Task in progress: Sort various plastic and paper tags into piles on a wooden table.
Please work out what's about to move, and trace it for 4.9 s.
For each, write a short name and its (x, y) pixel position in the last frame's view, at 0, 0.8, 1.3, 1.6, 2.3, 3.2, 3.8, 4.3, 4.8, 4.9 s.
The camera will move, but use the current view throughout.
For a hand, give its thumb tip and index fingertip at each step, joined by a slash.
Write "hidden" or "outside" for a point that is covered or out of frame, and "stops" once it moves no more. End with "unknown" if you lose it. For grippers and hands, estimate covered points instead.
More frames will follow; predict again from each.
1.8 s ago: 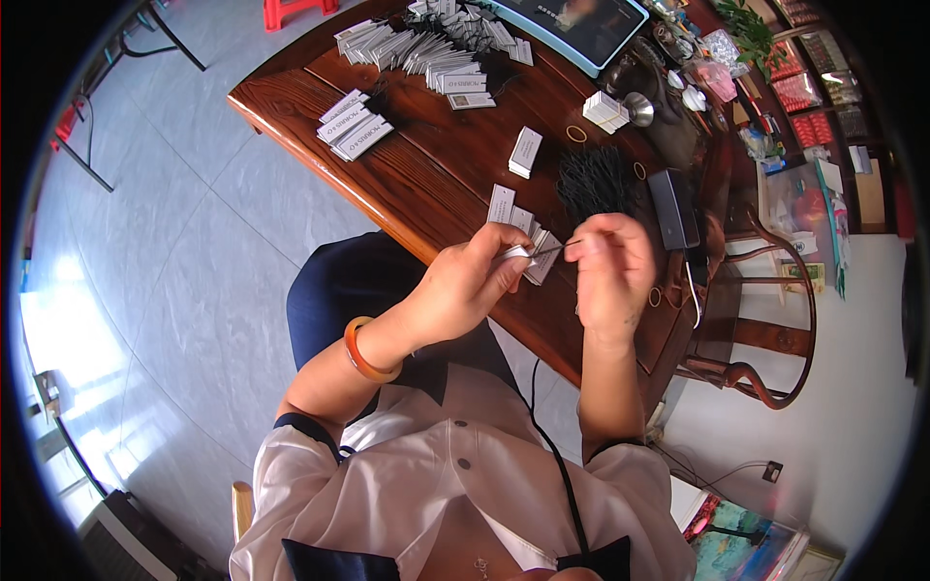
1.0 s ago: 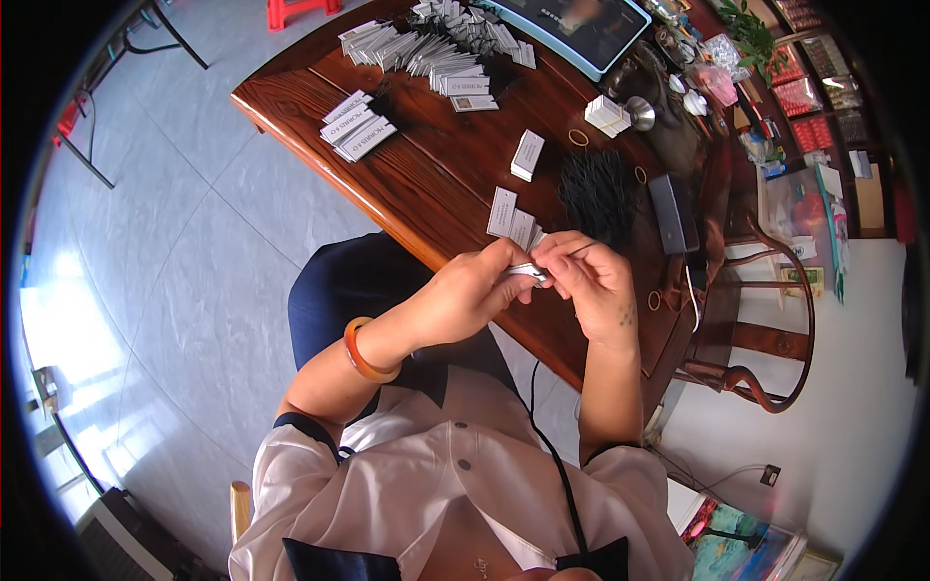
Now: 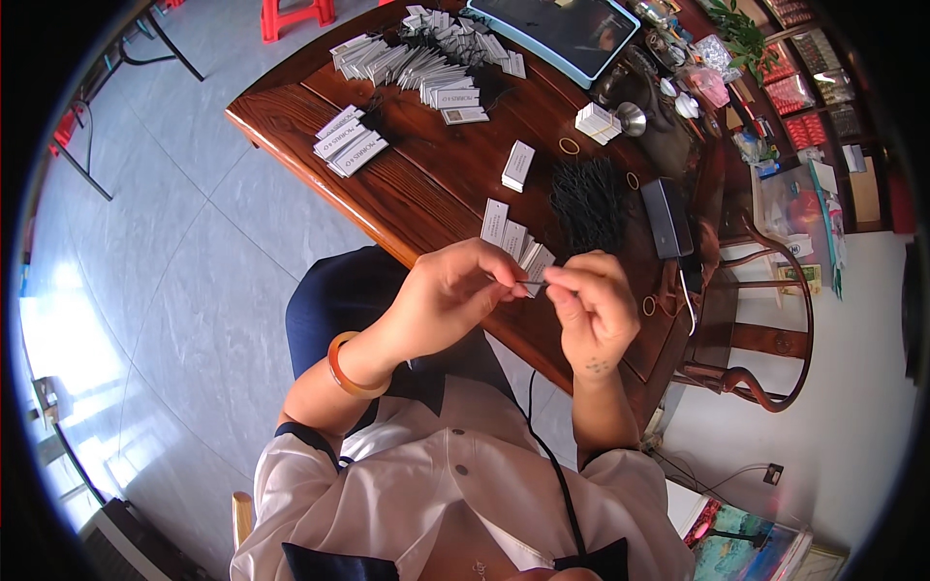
white paper hang tag: (507, 303) (494, 328) (494, 322) (494, 318) (494, 309) hidden hidden (504, 264) (406, 160) (406, 160)
black tag string: (533, 282) (515, 312) (522, 290) (519, 281) (529, 283) (526, 271) (521, 273) (506, 250) hidden hidden
left hand: (499, 293)/(510, 272) (507, 306)/(516, 307) (509, 298)/(518, 292) (504, 282)/(519, 275) (508, 283)/(523, 287) (509, 289)/(521, 270) (508, 291)/(517, 269) (475, 255)/(480, 244) (465, 185)/(460, 150) (479, 211)/(476, 179)
right hand: (537, 288)/(547, 270) (515, 321)/(530, 302) (509, 305)/(532, 288) (519, 294)/(528, 288) (555, 270)/(563, 257) (541, 264)/(532, 256) (546, 265)/(534, 255) (538, 253)/(537, 238) (528, 299)/(557, 248) (528, 299)/(556, 249)

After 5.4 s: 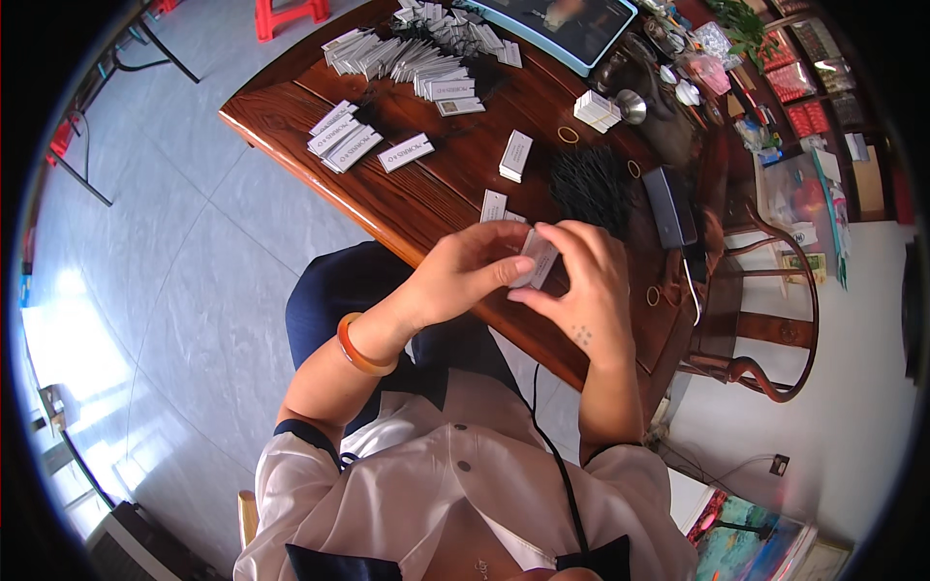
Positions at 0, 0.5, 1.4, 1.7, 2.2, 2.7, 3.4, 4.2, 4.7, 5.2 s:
white paper hang tag: (535, 260) (485, 236) (482, 222) (484, 229) (482, 240) (503, 249) (494, 244) (461, 207) (443, 199) (461, 217)
small white tag: hidden (591, 297) (590, 294) (594, 291) (522, 260) (505, 249) (494, 244) (461, 204) (443, 196) (463, 214)
left hand: (519, 256)/(525, 232) (492, 224)/(504, 230) (485, 219)/(503, 227) (503, 236)/(510, 231) (511, 262)/(503, 243) (516, 258)/(526, 240) (510, 248)/(526, 260) (467, 205)/(480, 217) (459, 198)/(465, 206) (493, 241)/(481, 222)
right hand: (524, 291)/(547, 231) (588, 320)/(603, 271) (584, 318)/(601, 271) (583, 316)/(610, 271) (521, 283)/(538, 244) (521, 249)/(521, 236) (497, 281)/(500, 226) (614, 246)/(622, 231) (579, 254)/(588, 251) (618, 246)/(622, 243)

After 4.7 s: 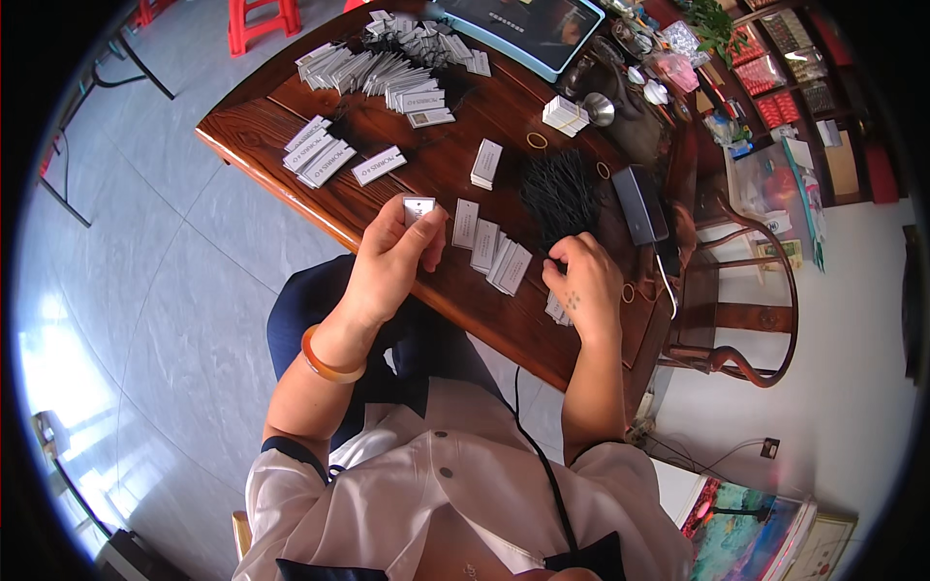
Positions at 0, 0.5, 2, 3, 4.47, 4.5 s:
white paper hang tag: (418, 212) (436, 229) (449, 239) (479, 249) (478, 240) (477, 240)
small white tag: (418, 209) (438, 226) (450, 238) hidden hidden hidden
black tag string: hidden (574, 242) (484, 268) (491, 246) (480, 246) (481, 247)
left hand: (434, 210)/(439, 218) (468, 250)/(456, 233) (481, 260)/(467, 250) (474, 262)/(486, 245) (461, 253)/(475, 228) (460, 253)/(473, 227)
right hand: (553, 259)/(562, 255) (591, 249)/(595, 245) (492, 273)/(498, 261) (488, 253)/(497, 255) (480, 254)/(485, 251) (478, 255)/(486, 251)

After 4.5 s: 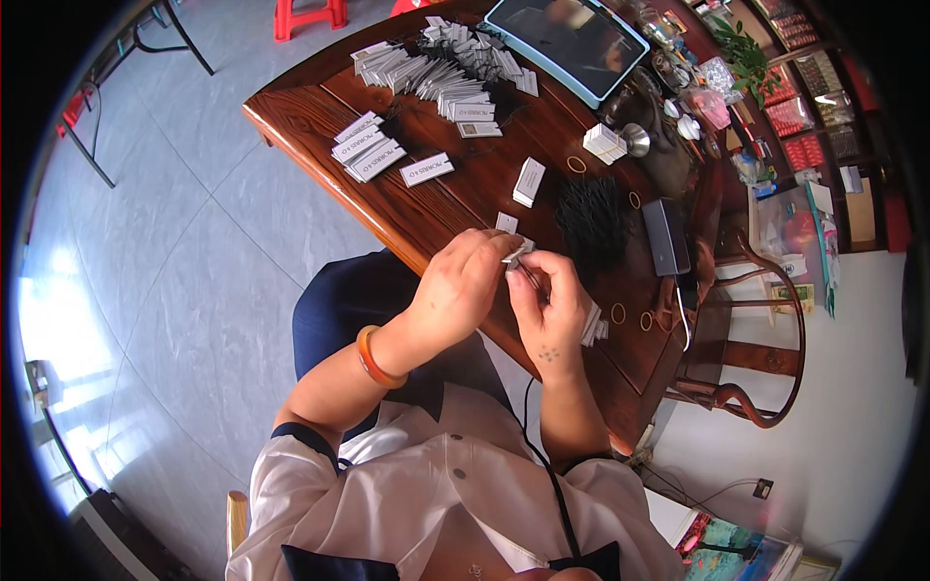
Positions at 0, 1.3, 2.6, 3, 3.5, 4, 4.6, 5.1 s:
white paper hang tag: (517, 253) hidden (506, 277) (509, 286) (515, 274) (511, 271) (518, 280) hidden
black tag string: (520, 260) (525, 272) (554, 276) (543, 287) (526, 278) (556, 261) (560, 255) (555, 248)
left hand: (499, 264)/(516, 240) (515, 283)/(522, 261) (512, 278)/(523, 275) (513, 274)/(521, 280) (519, 283)/(520, 272) (516, 282)/(517, 271) (519, 295)/(516, 278) (506, 278)/(510, 271)
right hand: (517, 268)/(525, 265) (528, 282)/(540, 264) (541, 278)/(556, 261) (531, 280)/(551, 271) (532, 273)/(548, 268) (572, 264)/(573, 233) (547, 267)/(538, 246) (543, 269)/(541, 262)

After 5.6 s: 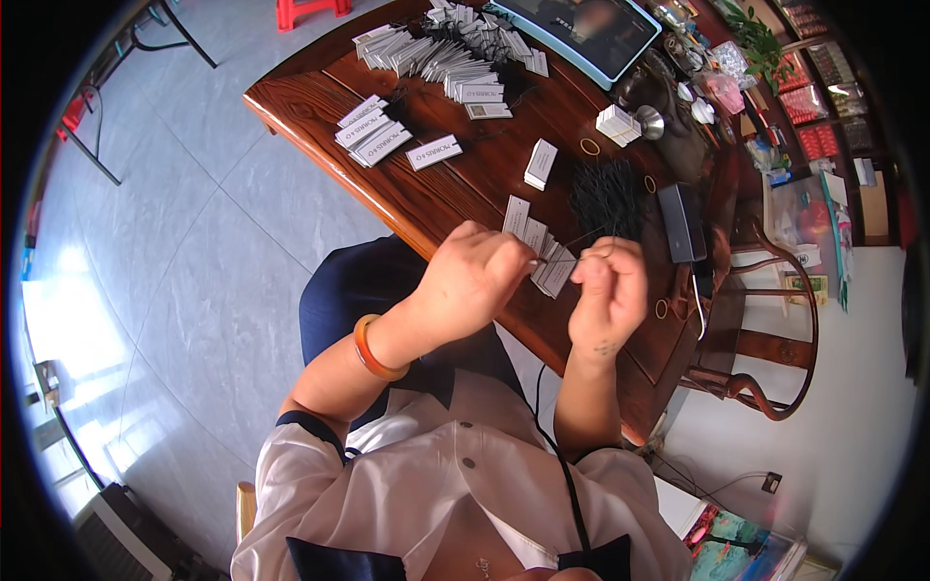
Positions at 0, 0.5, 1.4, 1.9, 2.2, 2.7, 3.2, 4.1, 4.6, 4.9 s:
white paper hang tag: hidden hidden (523, 245) (523, 243) (514, 236) (527, 257) (515, 300) (507, 305) hidden hidden
black tag string: (559, 260) (554, 263) (574, 234) (544, 244) (517, 254) (564, 252) (547, 264) (534, 286) (531, 275) (540, 268)
left hand: (518, 263)/(522, 254) (519, 272)/(532, 261) (516, 253)/(521, 237) (520, 260)/(519, 248) (507, 246)/(509, 235) (525, 265)/(527, 252) (532, 280)/(537, 260) (523, 280)/(532, 281) (524, 281)/(530, 276) (523, 270)/(531, 261)
right hand: (578, 260)/(583, 255) (584, 253)/(566, 226) (585, 246)/(569, 213) (538, 256)/(546, 242) (513, 273)/(524, 267) (592, 239)/(574, 227) (560, 256)/(556, 244) (527, 296)/(549, 278) (513, 292)/(543, 276) (536, 272)/(548, 262)

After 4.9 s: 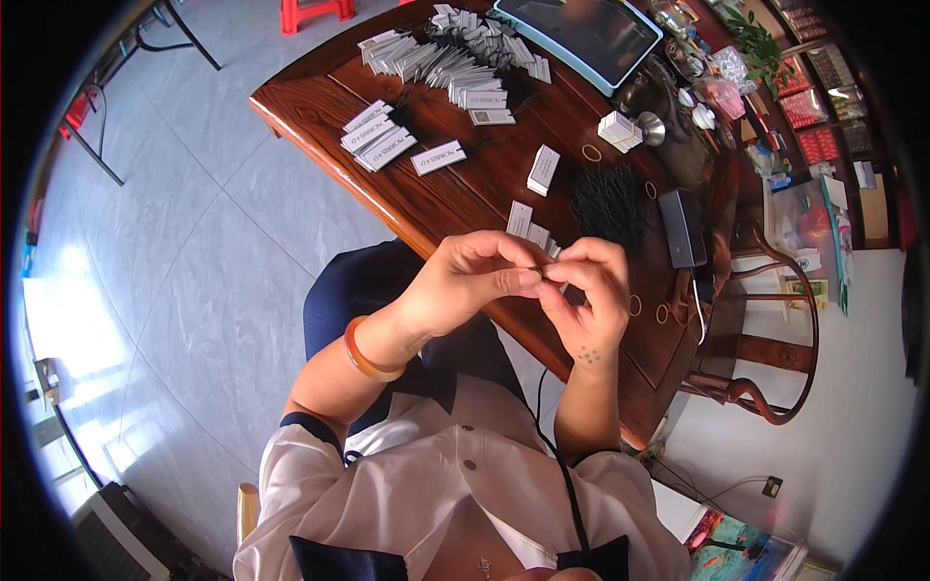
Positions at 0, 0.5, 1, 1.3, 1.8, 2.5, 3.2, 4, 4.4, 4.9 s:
white paper hang tag: hidden hidden hidden (525, 295) (522, 288) (518, 279) hidden hidden (487, 196) (443, 162)
black tag string: (543, 273) (541, 282) (553, 266) (552, 265) (550, 275) (563, 254) (569, 264) (549, 248) hidden hidden
left hand: (526, 275)/(534, 266) (521, 276)/(537, 274) (525, 279)/(535, 278) (530, 277)/(537, 273) (522, 278)/(534, 265) (525, 261)/(536, 261) (526, 277)/(532, 274) (519, 260)/(519, 257) (489, 204)/(485, 182) (487, 216)/(492, 188)
right hand: (539, 277)/(551, 266) (550, 280)/(562, 273) (568, 262)/(579, 253) (562, 266)/(573, 256) (606, 268)/(604, 256) (569, 252)/(551, 240) (550, 270)/(555, 266) (590, 241)/(571, 227) (600, 237)/(610, 207) (553, 303)/(577, 251)

